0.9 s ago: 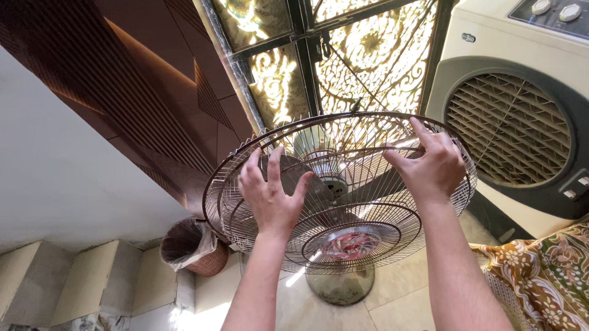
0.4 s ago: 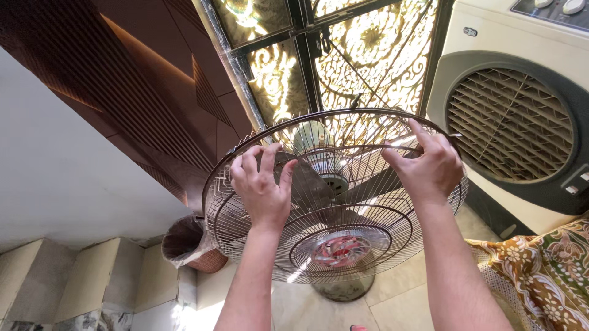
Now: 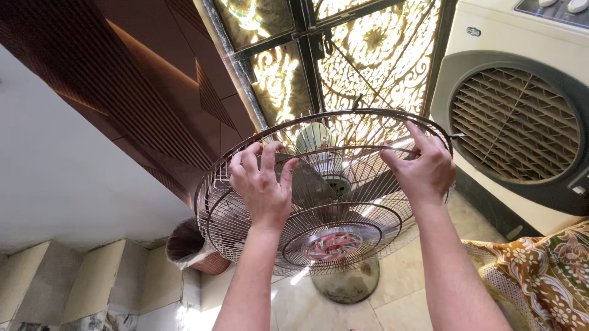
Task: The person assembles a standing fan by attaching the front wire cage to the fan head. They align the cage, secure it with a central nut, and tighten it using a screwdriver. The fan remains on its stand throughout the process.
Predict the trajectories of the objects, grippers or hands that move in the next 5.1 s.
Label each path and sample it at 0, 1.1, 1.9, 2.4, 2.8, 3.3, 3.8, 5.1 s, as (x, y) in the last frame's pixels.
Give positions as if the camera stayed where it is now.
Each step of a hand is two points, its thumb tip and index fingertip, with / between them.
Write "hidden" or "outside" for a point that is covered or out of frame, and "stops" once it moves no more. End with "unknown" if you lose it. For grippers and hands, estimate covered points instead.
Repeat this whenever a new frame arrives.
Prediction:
round wire front fan cage: (328, 197) (327, 187) (318, 198) (314, 219) (307, 217) (305, 224) (314, 248) (320, 259)
left hand: (298, 159)/(279, 146) (294, 167)/(278, 159) (288, 181)/(272, 175) (277, 206)/(244, 185) (269, 220)/(207, 213) (271, 237)/(216, 232) (288, 278)/(227, 274) (285, 297)/(231, 286)
right hand: (378, 151)/(408, 126) (375, 145)/(408, 115) (383, 153)/(407, 120) (376, 171)/(397, 143) (370, 177)/(396, 147) (371, 194)/(401, 174) (378, 223)/(414, 197) (387, 240)/(423, 218)

